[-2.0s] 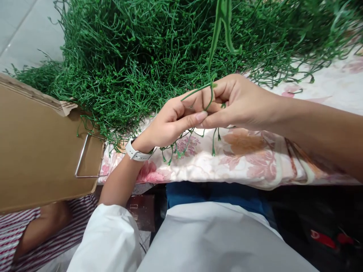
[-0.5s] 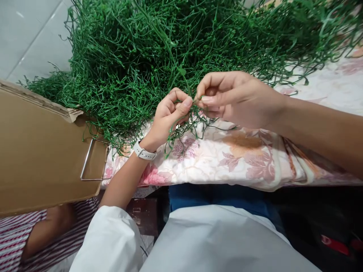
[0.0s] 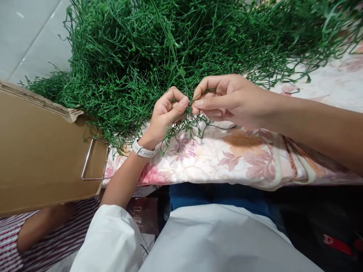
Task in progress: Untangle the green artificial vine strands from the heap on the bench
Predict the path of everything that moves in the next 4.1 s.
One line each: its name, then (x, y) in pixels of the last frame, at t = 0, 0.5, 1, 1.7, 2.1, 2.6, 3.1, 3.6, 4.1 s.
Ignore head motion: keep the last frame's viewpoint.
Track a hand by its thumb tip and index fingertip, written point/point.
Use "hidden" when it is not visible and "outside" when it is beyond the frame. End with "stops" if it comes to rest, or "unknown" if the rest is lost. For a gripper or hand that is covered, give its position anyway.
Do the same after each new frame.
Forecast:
green vine strand with small leaf: (185, 85) (195, 84) (194, 83) (183, 85) (179, 82) (175, 85) (179, 82) (174, 86) (171, 84)
left hand: (193, 97)/(180, 106) (201, 99)/(184, 110) (196, 95)/(186, 106) (192, 94)/(186, 106) (186, 91)/(184, 100) (185, 86)/(194, 93) (193, 89)/(187, 97) (177, 86)/(181, 97) (177, 83)/(180, 100)
right hand: (192, 109)/(199, 100) (188, 117)/(206, 106) (180, 116)/(210, 103) (236, 32)/(246, 49) (217, 57)/(218, 69) (190, 102)/(203, 104) (188, 114)/(197, 108) (191, 94)/(201, 105) (173, 106)/(205, 105)

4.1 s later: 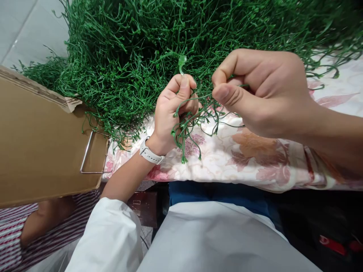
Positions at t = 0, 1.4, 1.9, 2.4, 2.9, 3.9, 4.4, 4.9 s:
green vine strand with small leaf: (182, 71) (190, 73) (190, 74) (140, 51) (156, 60) (189, 71) (187, 71) (185, 74)
small green vine sprig: hidden hidden hidden hidden hidden (239, 94) (248, 75) (225, 93)
left hand: (189, 70)/(192, 90) (200, 79)/(191, 97) (200, 79)/(194, 98) (150, 63)/(149, 80) (164, 63)/(162, 80) (195, 80)/(190, 90) (192, 78)/(191, 90) (192, 78)/(187, 91)
right hand: (190, 95)/(224, 97) (204, 97)/(212, 97) (205, 91)/(226, 100) (252, 35)/(320, 40) (247, 34)/(245, 49) (212, 73)/(230, 86) (220, 67)/(207, 83) (219, 71)/(267, 91)

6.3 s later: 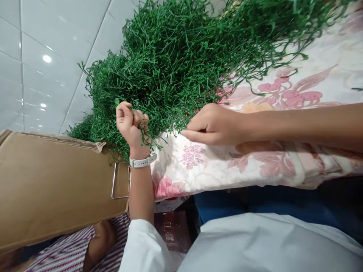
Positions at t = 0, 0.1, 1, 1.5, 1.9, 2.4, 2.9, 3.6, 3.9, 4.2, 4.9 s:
green vine strand with small leaf: (120, 106) (129, 105) (162, 107) (165, 110) (129, 110) (150, 108) (154, 105) (154, 105) (140, 111) (135, 115) (135, 115)
left hand: (120, 105)/(128, 111) (130, 106)/(138, 111) (179, 111)/(178, 121) (181, 107)/(177, 126) (128, 101)/(133, 111) (168, 106)/(166, 115) (161, 106)/(168, 102) (171, 109)/(170, 105) (160, 109)/(154, 106) (144, 111)/(138, 107) (149, 108)/(148, 106)
right hand: (182, 137)/(207, 135) (185, 127)/(209, 126) (184, 139)/(204, 140) (187, 144)/(198, 147) (187, 172)/(198, 174) (199, 40)/(210, 29) (183, 101)/(188, 105) (174, 113)/(184, 111) (172, 119)/(186, 116) (169, 116)/(186, 115) unknown

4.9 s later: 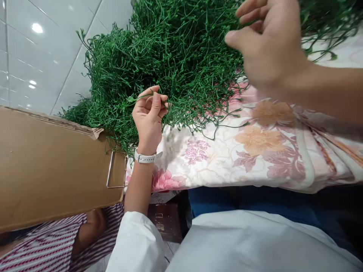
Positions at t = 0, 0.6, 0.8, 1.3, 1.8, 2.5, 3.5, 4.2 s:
green vine strand with small leaf: (141, 97) (158, 96) (154, 93) (120, 98) (144, 94) (172, 98) (156, 97) (163, 96)
left hand: (158, 91)/(156, 89) (179, 95)/(178, 95) (178, 95)/(179, 97) (121, 95)/(125, 94) (156, 94)/(160, 93) (186, 103)/(184, 107) (163, 97)/(164, 96) (174, 94)/(172, 97)

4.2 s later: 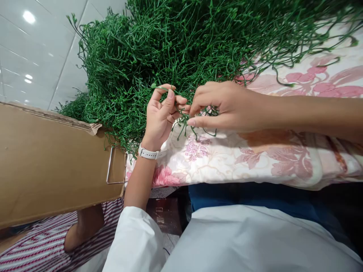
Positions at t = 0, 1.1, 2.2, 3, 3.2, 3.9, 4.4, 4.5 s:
green vine strand with small leaf: (162, 88) (155, 83) (167, 84) (149, 85) (148, 89) (156, 86) (191, 91) (191, 82)
left hand: (174, 87)/(171, 90) (156, 91)/(161, 90) (170, 90)/(176, 88) (151, 91)/(153, 87) (147, 94)/(150, 87) (172, 89)/(171, 92) (190, 106)/(191, 115) (177, 101)/(180, 106)
right hand: (190, 121)/(195, 120) (202, 67)/(207, 52) (192, 130)/(199, 131) (203, 68)/(198, 59) (199, 79)/(197, 71) (189, 121)/(203, 125) (199, 134)/(205, 140) (200, 137)/(210, 142)

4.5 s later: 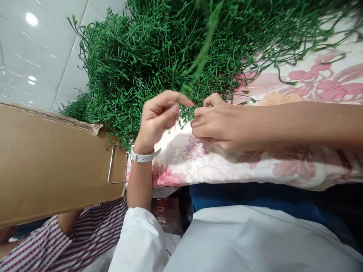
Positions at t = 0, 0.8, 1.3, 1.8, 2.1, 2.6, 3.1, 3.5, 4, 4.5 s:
green vine strand with small leaf: (190, 83) (130, 76) (143, 84) (178, 68) (185, 51) (201, 45) hidden hidden hidden hidden
left hand: (176, 102)/(180, 107) (144, 86)/(146, 92) (153, 90)/(157, 97) (177, 101)/(184, 108) (177, 93)/(183, 93) (178, 107)/(178, 109) (182, 101)/(180, 101) (189, 118)/(188, 120) (151, 136)/(164, 136) (147, 144)/(164, 141)
right hand: (201, 138)/(210, 143) (188, 108)/(177, 113) (182, 100)/(167, 98) (170, 77)/(178, 81) (171, 46)/(190, 55) outside (192, 83)/(201, 87) unknown

